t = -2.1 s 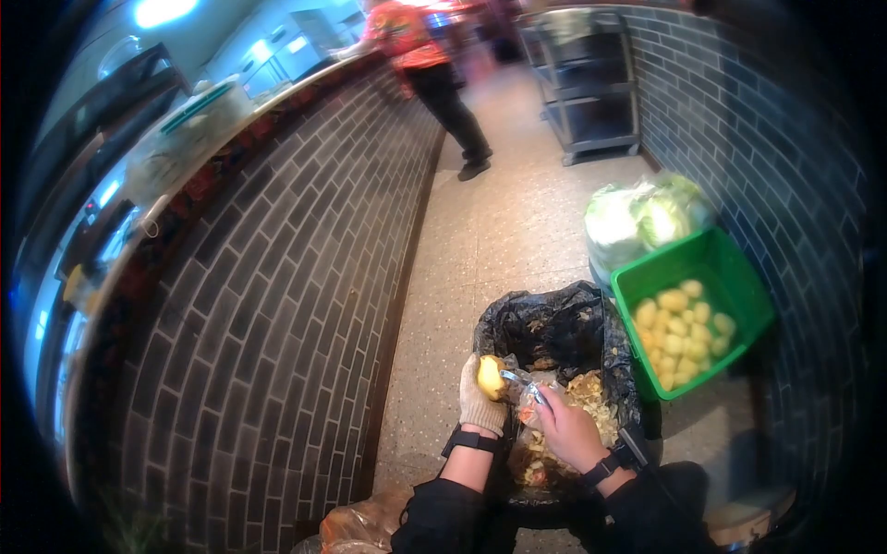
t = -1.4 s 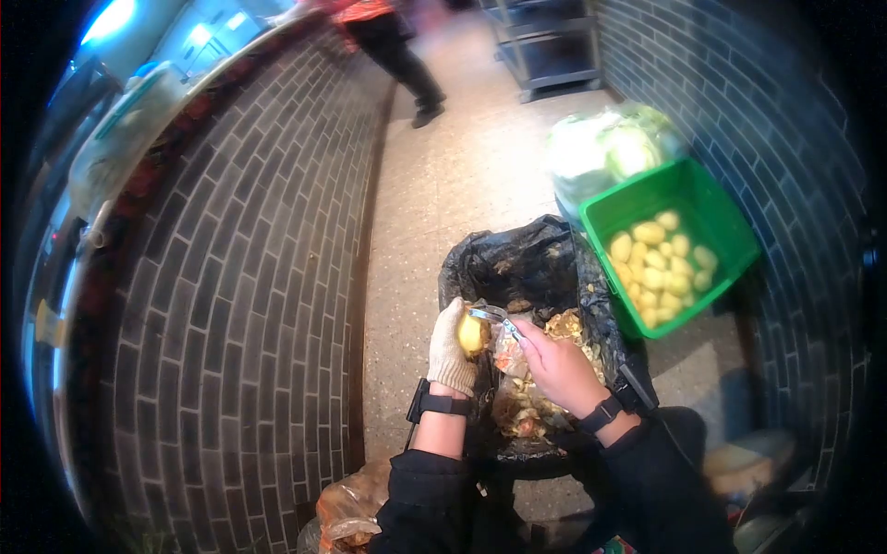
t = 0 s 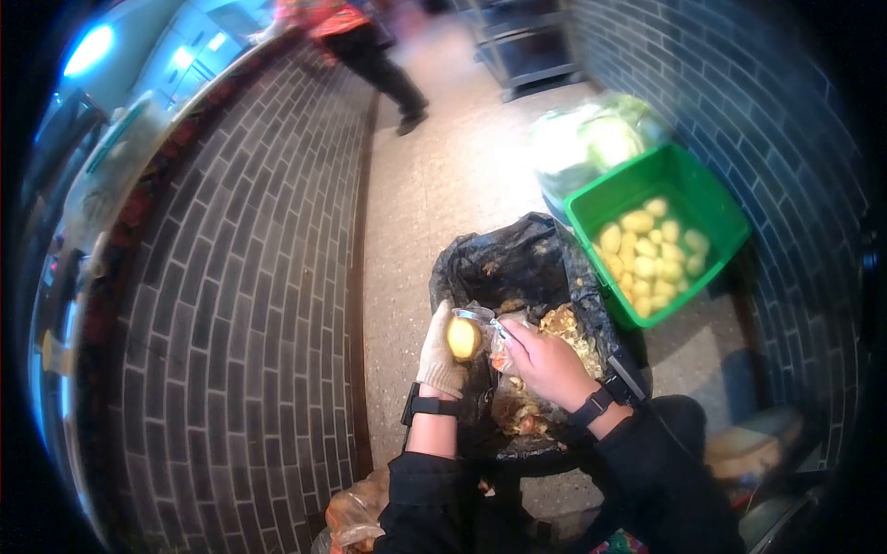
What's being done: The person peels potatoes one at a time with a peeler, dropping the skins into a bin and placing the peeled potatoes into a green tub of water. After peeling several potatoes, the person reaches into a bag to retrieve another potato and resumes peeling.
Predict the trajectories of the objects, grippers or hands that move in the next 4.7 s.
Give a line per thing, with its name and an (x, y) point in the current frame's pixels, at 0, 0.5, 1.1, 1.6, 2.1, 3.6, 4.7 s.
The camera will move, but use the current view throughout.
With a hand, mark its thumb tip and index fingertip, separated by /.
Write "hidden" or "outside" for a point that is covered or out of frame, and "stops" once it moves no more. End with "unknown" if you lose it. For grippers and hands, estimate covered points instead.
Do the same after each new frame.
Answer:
metal vegetable peeler: (495, 325) (476, 352) (495, 329) (474, 370) (493, 327) (475, 369) (483, 346)
small potato: (463, 337) (443, 337) (447, 331) (438, 331) (460, 336) (429, 334) (437, 328)
left hand: (442, 303)/(469, 305) (414, 318)/(441, 316) (417, 307)/(440, 309) (409, 310)/(438, 315) (435, 304)/(458, 310) (393, 318)/(425, 318) (399, 315)/(432, 309)
right hand: (512, 344)/(506, 323) (488, 377)/(490, 352) (509, 353)/(505, 332) (487, 393)/(487, 371) (509, 348)/(505, 325) (490, 391)/(489, 370) (496, 368)/(496, 344)

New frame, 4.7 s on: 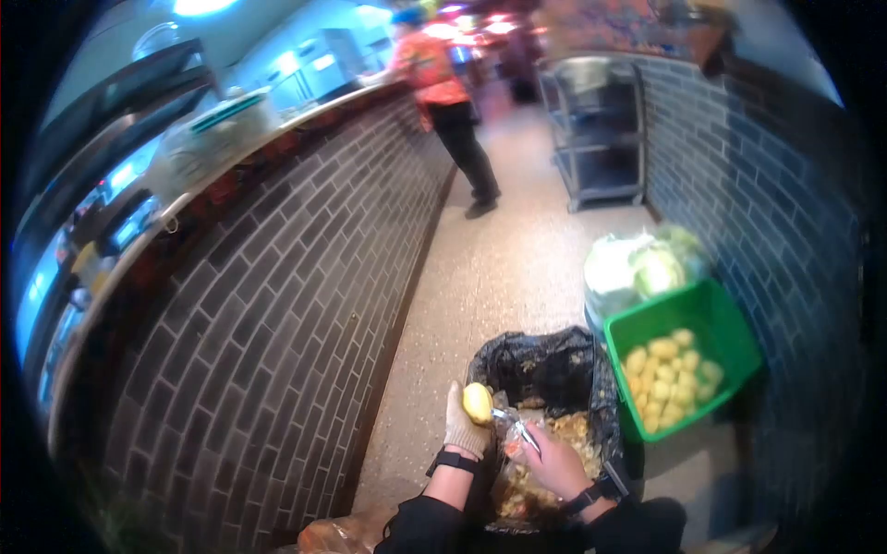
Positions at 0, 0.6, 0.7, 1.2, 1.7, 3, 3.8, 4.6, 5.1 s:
metal vegetable peeler: (517, 427) (520, 421) (523, 414) (546, 417) (572, 434) (590, 421) (579, 419) (594, 419) (579, 422)
small potato: (478, 403) (481, 403) (483, 403) (515, 406) (540, 448) (533, 445) stops
left hand: (449, 384)/(478, 386) (463, 387)/(482, 387) (467, 388)/(484, 388) (503, 392)/(514, 397) (547, 460)/(557, 433) (540, 459)/(546, 429) stops
right hand: (524, 446)/(528, 427) (525, 440)/(529, 422) (530, 437)/(533, 419) (553, 422)/(554, 430) (574, 436)/(578, 441) (577, 411)/(581, 425) (565, 414)/(570, 427) (580, 404)/(581, 420) (567, 410)/(567, 425)

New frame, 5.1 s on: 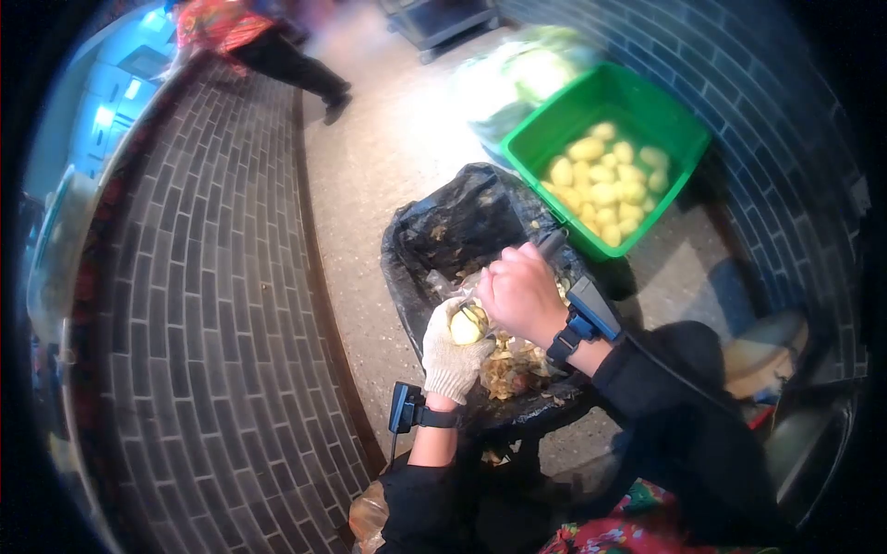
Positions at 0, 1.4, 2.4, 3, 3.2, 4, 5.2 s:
metal vegetable peeler: (507, 281) (517, 267) (518, 267) (505, 285) (508, 285) (523, 266) (524, 266)
small potato: (468, 324) (462, 338) (467, 335) (443, 315) (454, 316) (464, 336) (457, 332)
left hand: (492, 338)/(467, 303) (486, 359)/(476, 324) (492, 358)/(483, 318) (417, 308)/(437, 296) (428, 305)/(455, 296) (487, 353)/(469, 313) (487, 344)/(452, 310)

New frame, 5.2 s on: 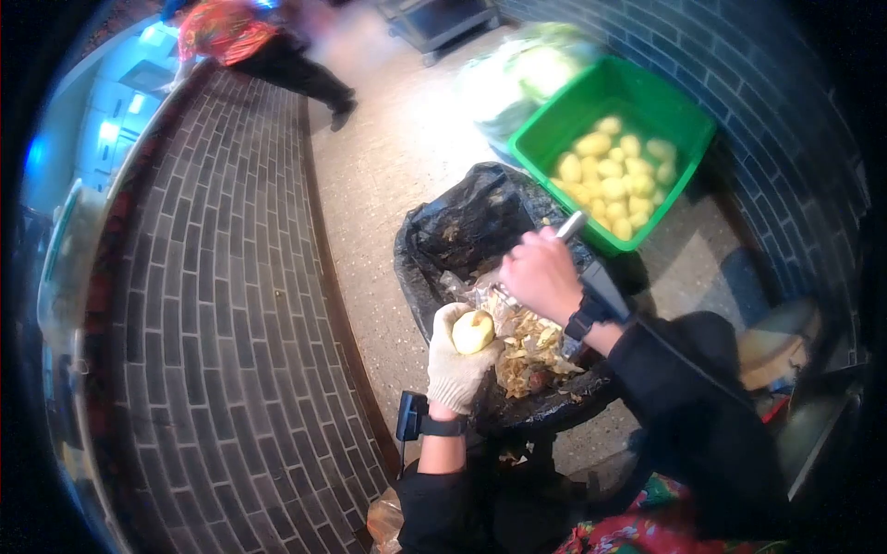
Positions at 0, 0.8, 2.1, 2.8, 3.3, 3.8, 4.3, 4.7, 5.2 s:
metal vegetable peeler: (536, 262) (530, 262) (508, 280) (531, 259) (515, 283) (524, 290) (579, 265) (563, 270) (516, 299)
small potato: (473, 331) (470, 339) (471, 337) (441, 342) (437, 321) (537, 314) (617, 226) (691, 185) hidden
left hand: (503, 341)/(467, 309) (496, 350)/(473, 310) (492, 343)/(471, 309) (487, 350)/(454, 308) (467, 339)/(441, 295) (523, 315)/(509, 300) (566, 373)/(561, 359) (540, 306)/(528, 289) (369, 457)/(332, 447)
right hand: (503, 263)/(519, 280) (497, 267)/(516, 281) (482, 290)/(501, 304) (511, 249)/(525, 266) (507, 278)/(530, 290) (522, 288)/(541, 302) (541, 271)/(558, 298) (543, 276)/(553, 289) (498, 309)/(534, 308)

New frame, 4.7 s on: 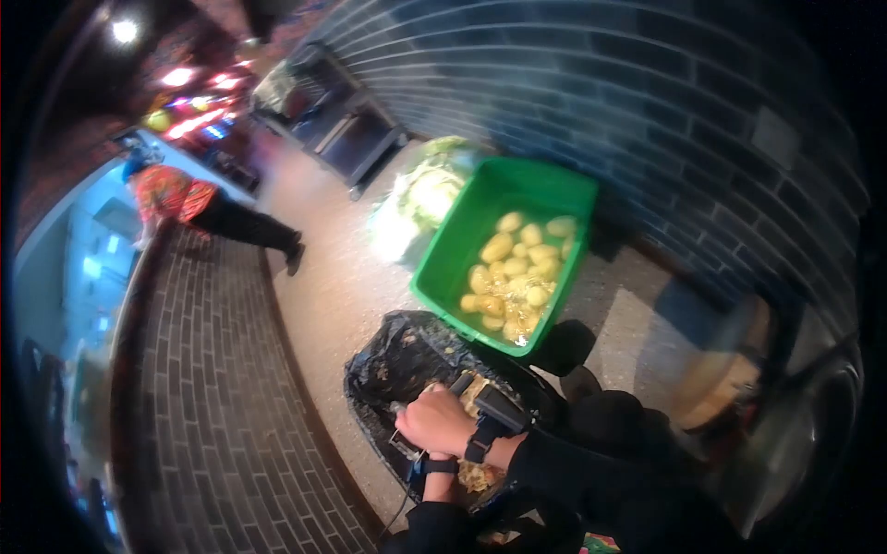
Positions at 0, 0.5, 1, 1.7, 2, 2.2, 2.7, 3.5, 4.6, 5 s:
metal vegetable peeler: (423, 411) (388, 440) (405, 451) (422, 450) (413, 460) (428, 433) (440, 455) (427, 476) (425, 474) (425, 469)
left hand: (462, 419)/(449, 407) (331, 548)/(307, 542) outside unknown
right hand: (404, 421)/(419, 426) (371, 450)/(410, 441) (414, 453)/(418, 448) (433, 455)/(433, 446) (424, 469)/(423, 459) (440, 444)/(441, 434) (450, 462)/(452, 455) (433, 488)/(419, 477) (439, 482)/(435, 476) (437, 479)/(439, 469)

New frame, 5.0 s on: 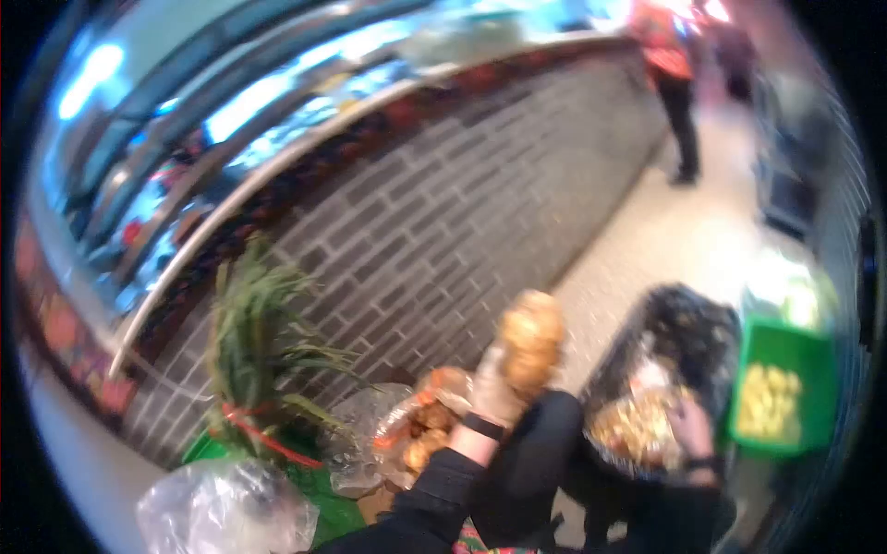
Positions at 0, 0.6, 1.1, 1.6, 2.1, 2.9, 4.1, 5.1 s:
metal vegetable peeler: (675, 397) (696, 384) (711, 374) (716, 316) (717, 330) (683, 345) (696, 341) (696, 331)
large oblong potato: (531, 342) (604, 291) (655, 295) (671, 316) (688, 324) (671, 320) (672, 332) (671, 320)
left hand: (497, 339)/(533, 330) (573, 304)/(623, 279) (648, 294)/(650, 286) (660, 300)/(677, 313) (687, 326)/(682, 309) (677, 311)/(664, 310) (676, 316)/(679, 322) (664, 299)/(679, 309)
right hand: (671, 411)/(674, 408) (687, 394)/(688, 403) (708, 377)/(716, 370) (716, 326)/(718, 321) (719, 339)/(716, 344) (681, 357)/(682, 364) (696, 353)/(696, 362) (694, 340)/(694, 347)

